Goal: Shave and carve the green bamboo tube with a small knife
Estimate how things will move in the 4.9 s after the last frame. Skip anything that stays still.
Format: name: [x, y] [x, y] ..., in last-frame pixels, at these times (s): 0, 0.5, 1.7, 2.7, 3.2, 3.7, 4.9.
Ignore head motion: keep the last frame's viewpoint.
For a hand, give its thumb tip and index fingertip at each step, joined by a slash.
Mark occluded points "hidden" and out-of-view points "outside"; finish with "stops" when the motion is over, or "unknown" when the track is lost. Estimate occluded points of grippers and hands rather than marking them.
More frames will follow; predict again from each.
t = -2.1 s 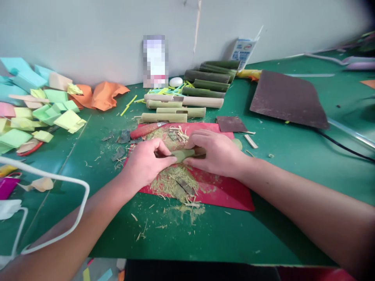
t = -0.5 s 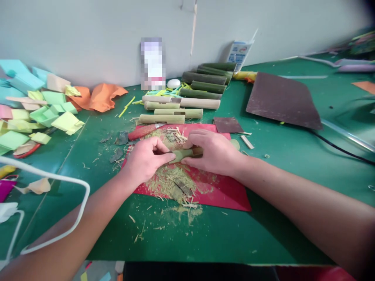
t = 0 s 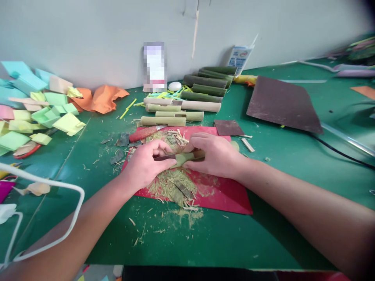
small dark folded sandpaper piece: [163, 157] [156, 160] [156, 167] [158, 169] [157, 167] [157, 169] [157, 172]
left hand: [177, 161]/[172, 154] [170, 161]/[169, 159] [167, 165]/[171, 162] [169, 165]/[172, 162] [169, 164]/[171, 164] [168, 165]/[173, 163] [170, 164]/[174, 166]

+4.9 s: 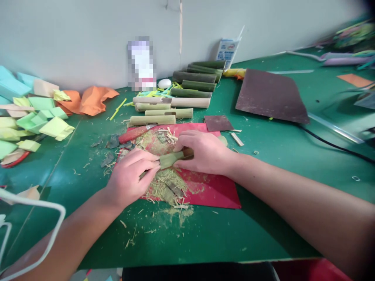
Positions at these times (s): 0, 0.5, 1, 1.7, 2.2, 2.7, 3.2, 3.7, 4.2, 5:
small dark folded sandpaper piece: [145, 173] [145, 171] [147, 173] [154, 168] [140, 153] [143, 153] [145, 159] [148, 163] stops
left hand: [159, 164]/[163, 165] [155, 165]/[158, 166] [158, 167]/[163, 161] [156, 167]/[163, 164] [151, 150]/[151, 145] [153, 153]/[154, 144] [156, 160]/[159, 155] [161, 165]/[160, 157] stops

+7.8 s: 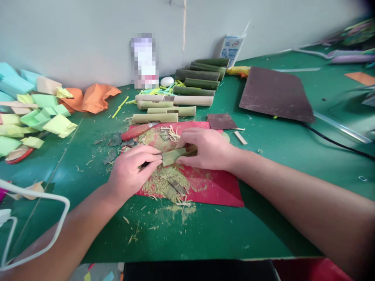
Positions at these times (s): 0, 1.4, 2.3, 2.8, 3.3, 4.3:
small dark folded sandpaper piece: [145, 165] [152, 165] [158, 164] [150, 168] [161, 163] [151, 166]
left hand: [158, 160]/[162, 161] [162, 161]/[164, 161] [164, 163]/[170, 152] [162, 163]/[166, 159] [161, 165]/[168, 162] [163, 163]/[167, 164]

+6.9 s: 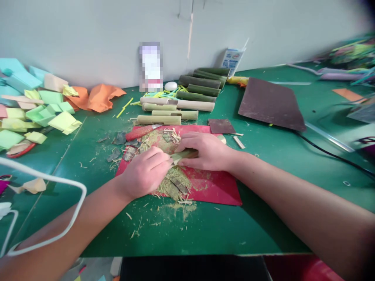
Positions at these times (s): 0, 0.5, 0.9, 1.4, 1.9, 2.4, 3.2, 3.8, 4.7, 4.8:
small dark folded sandpaper piece: hidden hidden hidden hidden hidden [141, 152] [147, 150] [147, 160] [157, 162] [157, 161]
left hand: [166, 167]/[171, 167] [165, 168]/[171, 168] [166, 167]/[172, 167] [165, 168]/[172, 166] [166, 167]/[171, 166] [157, 147]/[159, 151] [155, 148]/[157, 148] [160, 157]/[166, 154] [167, 162]/[168, 151] [167, 162]/[166, 149]

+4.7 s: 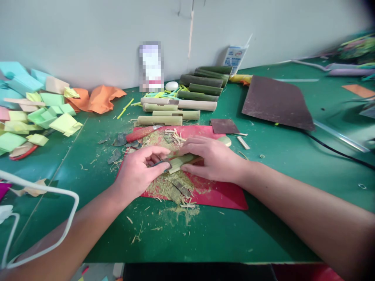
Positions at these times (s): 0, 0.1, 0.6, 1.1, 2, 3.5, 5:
left hand: [169, 164]/[169, 152] [169, 164]/[168, 150] [166, 163]/[169, 157] [166, 167]/[167, 162] [167, 167]/[165, 165] stops

